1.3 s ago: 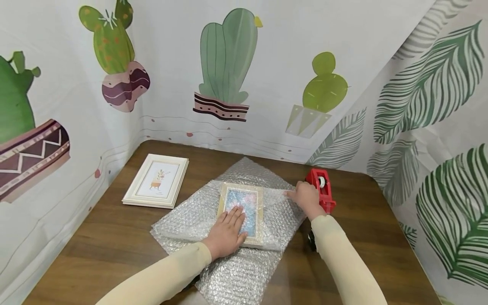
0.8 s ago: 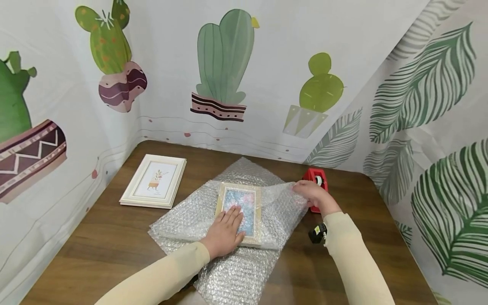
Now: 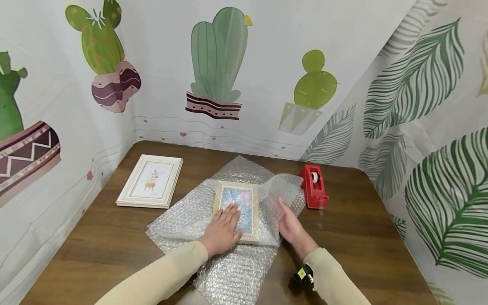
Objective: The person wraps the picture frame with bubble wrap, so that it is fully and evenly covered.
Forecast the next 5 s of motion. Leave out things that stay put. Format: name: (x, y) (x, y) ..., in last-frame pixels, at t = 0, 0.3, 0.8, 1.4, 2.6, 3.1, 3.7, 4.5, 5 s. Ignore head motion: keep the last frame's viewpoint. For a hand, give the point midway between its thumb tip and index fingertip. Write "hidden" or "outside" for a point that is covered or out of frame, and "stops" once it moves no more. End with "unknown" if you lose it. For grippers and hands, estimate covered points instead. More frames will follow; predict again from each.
right hand: (278, 196) (282, 188) (263, 182) (244, 184) (233, 189) (235, 187) (238, 196) (236, 206) unknown

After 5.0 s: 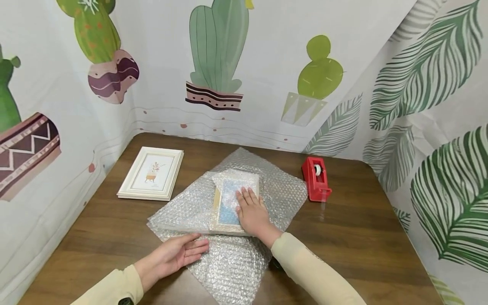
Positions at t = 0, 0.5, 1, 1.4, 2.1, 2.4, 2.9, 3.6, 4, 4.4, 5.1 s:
bubble wrap sheet: (224, 204) (224, 203) (227, 203) (235, 203) stops
left hand: (202, 237) (199, 230) (194, 192) (229, 191) (250, 213) (248, 210) (252, 217) (246, 215) (242, 212) (243, 216) (244, 217)

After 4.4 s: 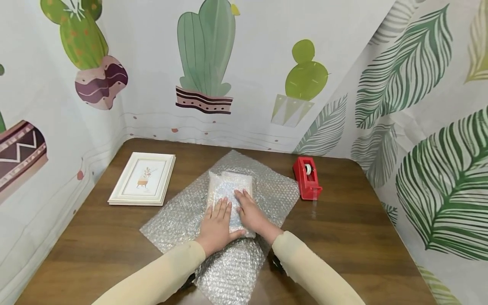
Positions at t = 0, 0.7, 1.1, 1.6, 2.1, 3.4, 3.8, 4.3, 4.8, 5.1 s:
strip of clear tape: (314, 204) (317, 198) (315, 197) (313, 198) (313, 197) (313, 197) (313, 199) (311, 202) (257, 196) (224, 198)
right hand: (237, 200) (321, 193) (315, 196) (312, 195) (315, 191) (313, 194) (312, 196) (312, 197) (260, 193) (226, 198)

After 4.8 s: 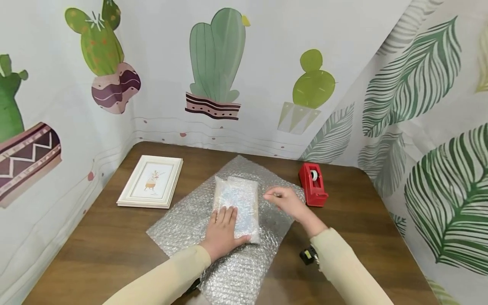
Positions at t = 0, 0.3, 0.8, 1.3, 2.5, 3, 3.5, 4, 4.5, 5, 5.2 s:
strip of clear tape: (262, 201) (229, 203) (220, 208) (223, 207) (227, 205) (231, 203) (236, 202) stops
right hand: (265, 198) (231, 202) (220, 209) (222, 206) (227, 203) (234, 203) (240, 202) (244, 204) stops

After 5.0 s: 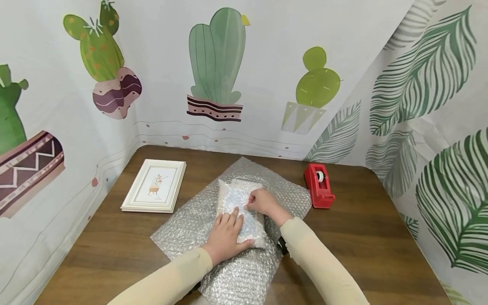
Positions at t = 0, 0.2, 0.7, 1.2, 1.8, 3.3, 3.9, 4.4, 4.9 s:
picture frame with blue picture: (240, 213) (240, 213) (240, 213) (240, 213) (240, 212) (242, 211) (251, 212) (268, 207) (292, 200)
bubble wrap sheet: (240, 213) (241, 213) (241, 214) (240, 212) (240, 212) (242, 211) (251, 212) (269, 207) (292, 200)
left hand: (248, 229) (248, 229) (249, 229) (248, 228) (244, 223) (220, 228) (230, 228) (248, 224) (271, 217)
right hand: (248, 208) (249, 208) (251, 204) (253, 204) (254, 219) (265, 223) (277, 222) (295, 217) (319, 209)

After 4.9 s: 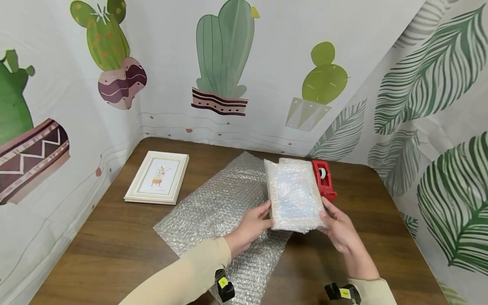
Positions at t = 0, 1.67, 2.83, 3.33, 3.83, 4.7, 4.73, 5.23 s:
picture frame with blue picture: (294, 196) (378, 202) (365, 216) stops
bubble wrap sheet: (294, 196) (378, 202) (365, 216) stops
left hand: (274, 212) (361, 223) (351, 238) unknown
right hand: (321, 205) (415, 217) unknown

